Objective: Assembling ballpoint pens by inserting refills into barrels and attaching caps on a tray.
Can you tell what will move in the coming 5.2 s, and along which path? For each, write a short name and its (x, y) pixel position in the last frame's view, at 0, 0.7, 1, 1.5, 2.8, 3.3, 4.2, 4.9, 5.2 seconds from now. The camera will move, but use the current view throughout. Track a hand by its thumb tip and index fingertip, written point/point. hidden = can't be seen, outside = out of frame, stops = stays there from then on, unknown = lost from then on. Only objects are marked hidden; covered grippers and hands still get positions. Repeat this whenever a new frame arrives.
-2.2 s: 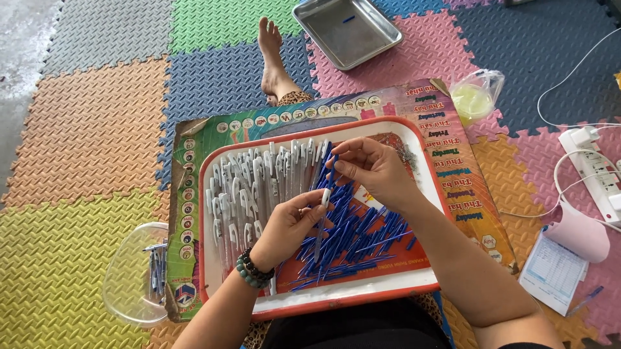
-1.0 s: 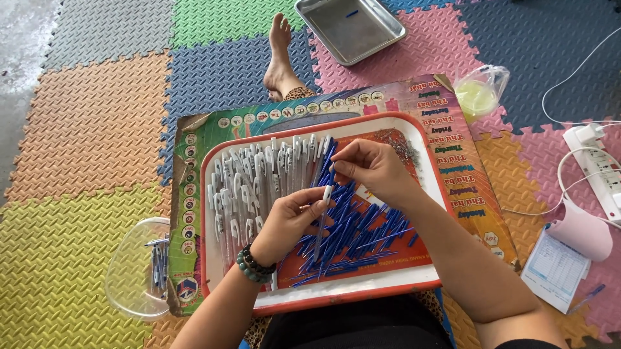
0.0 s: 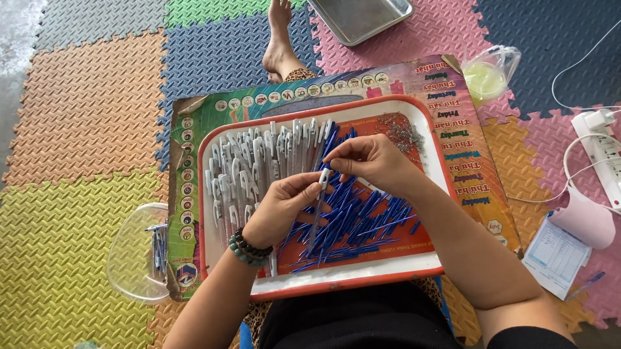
white and clear pen barrel: hidden (272, 245) (272, 245) (269, 248) (331, 174) (324, 178) (301, 171) (303, 172) (314, 178)
blue ink refill: hidden hidden hidden hidden hidden hidden hidden (347, 150) (356, 121)
left hand: (320, 186)/(329, 175) (152, 230)/(125, 212) (253, 193)/(250, 182) (286, 224)/(275, 221) (324, 193)/(332, 164) (316, 195)/(324, 168) (302, 182)/(304, 167) (303, 185)/(305, 172) (313, 189)/(314, 175)
right hand: (330, 165)/(326, 163) (368, 139)/(359, 132) (369, 144)/(371, 139) (361, 133)/(355, 128) (355, 130)/(351, 118) (341, 141)/(336, 135) (369, 124)/(370, 121) (350, 140)/(352, 134) (384, 82)/(386, 77)

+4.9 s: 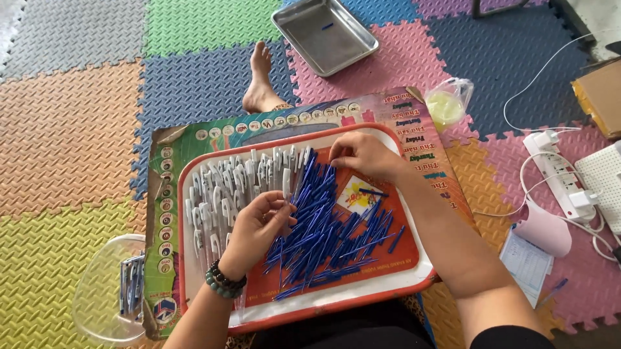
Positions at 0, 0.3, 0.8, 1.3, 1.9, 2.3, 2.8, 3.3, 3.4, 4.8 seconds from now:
white and clear pen barrel: (285, 198) (297, 204) (299, 206) (294, 204) (301, 208) (303, 209) (300, 205) (300, 204) (300, 205) hidden
blue ink refill: (327, 174) (334, 150) (325, 158) hidden hidden hidden hidden hidden hidden hidden
short blue pen plunger: (373, 192) (373, 192) (373, 192) (366, 190) (312, 163) (314, 168) (313, 169) (312, 176) (311, 176) hidden
left hand: (286, 210)/(288, 197) (296, 214)/(296, 200) (298, 218)/(301, 203) (294, 214)/(296, 195) (297, 220)/(302, 198) (299, 222)/(305, 200) (293, 216)/(299, 196) (293, 217)/(298, 198) (294, 218)/(298, 199) (143, 245)/(138, 239)
right hand: (329, 165)/(331, 160) (358, 114)/(359, 110) (340, 124)/(341, 120) (365, 192)/(371, 186) (315, 157)/(314, 139) (317, 163)/(318, 151) (319, 163)/(315, 160) (311, 173)/(313, 176) (311, 173)/(313, 176) (341, 167)/(347, 163)

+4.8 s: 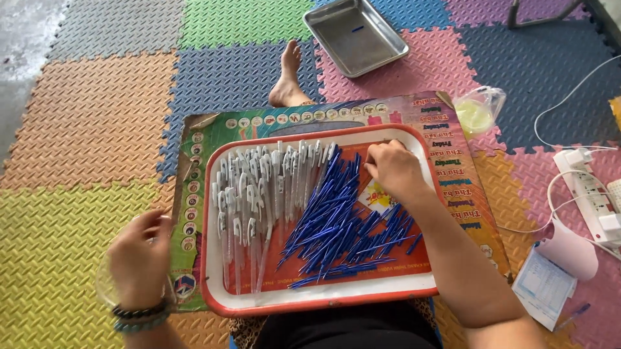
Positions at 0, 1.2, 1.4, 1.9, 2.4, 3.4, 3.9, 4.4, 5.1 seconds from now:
white and clear pen barrel: hidden (329, 193) (329, 191) (323, 194) (312, 190) (308, 190) (309, 192) (321, 201) (326, 203)
blue ink refill: hidden hidden hidden hidden hidden (344, 190) (343, 181) (361, 154) (367, 154)
left hand: (171, 223)/(166, 217) (322, 200)/(330, 190) (324, 199)/(329, 188) (319, 203)/(323, 190) (308, 197)/(313, 183) (304, 196)/(311, 182) (306, 197)/(313, 183) (319, 207)/(326, 194) (320, 209)/(329, 195)
right hand: (365, 166)/(371, 163) (356, 155)/(358, 145) (352, 160)/(353, 152) (343, 168)/(341, 162) (381, 157)/(381, 157) (351, 179)/(354, 178) (352, 163)/(349, 165) (393, 125)/(393, 123) (395, 124)/(392, 120)

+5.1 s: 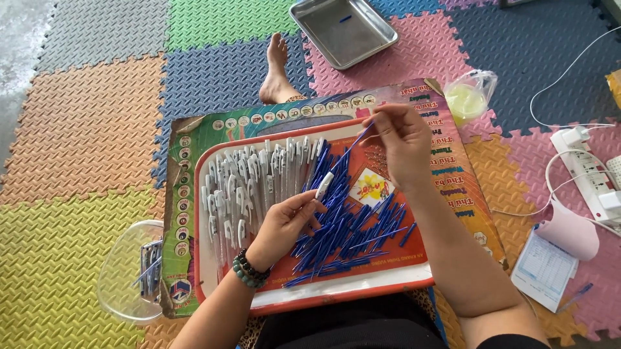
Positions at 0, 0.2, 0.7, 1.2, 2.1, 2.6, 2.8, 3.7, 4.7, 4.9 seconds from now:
white and clear pen barrel: (316, 199) (318, 199) (314, 198) (298, 187) (308, 195) (316, 200) (315, 199) (300, 191) hidden hidden
blue ink refill: (352, 146) (355, 146) (326, 172) hidden hidden hidden hidden hidden hidden hidden
short blue pen plunger: hidden hidden hidden (347, 169) (334, 159) (333, 165) (329, 165) hidden hidden hidden
left hand: (310, 205)/(319, 190) (311, 205)/(321, 191) (308, 204)/(316, 187) (294, 194)/(301, 178) (304, 201)/(310, 186) (311, 208)/(318, 189) (310, 207)/(318, 189) (293, 203)/(299, 186) (226, 209)/(226, 195) (275, 193)/(265, 182)
right hand: (379, 114)/(376, 110) (384, 111)/(382, 109) (328, 168)/(321, 165) (346, 176)/(342, 171) (343, 154)/(337, 151) (334, 157)/(335, 152) (331, 158)/(327, 157) (335, 152)/(329, 147) (359, 153)/(358, 151) (376, 147)/(376, 145)

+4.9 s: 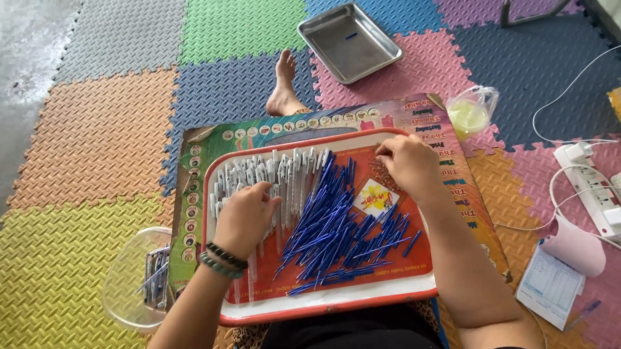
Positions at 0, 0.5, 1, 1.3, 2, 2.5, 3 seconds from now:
white and clear pen barrel: hidden (262, 188) (292, 195) (316, 193) (327, 204) (307, 192) (318, 202)
left hand: (280, 202)/(271, 191) (274, 203)/(265, 188) (301, 203)/(301, 188) (322, 206)/(323, 192) (326, 220)/(326, 195) (312, 207)/(311, 183) (318, 217)/(318, 191)
right hand: (379, 158)/(380, 156) (379, 178)/(380, 178) (371, 157)/(369, 155) (368, 160)/(365, 157) (335, 169)/(336, 164) (332, 198)/(335, 193) (364, 141)/(365, 138)

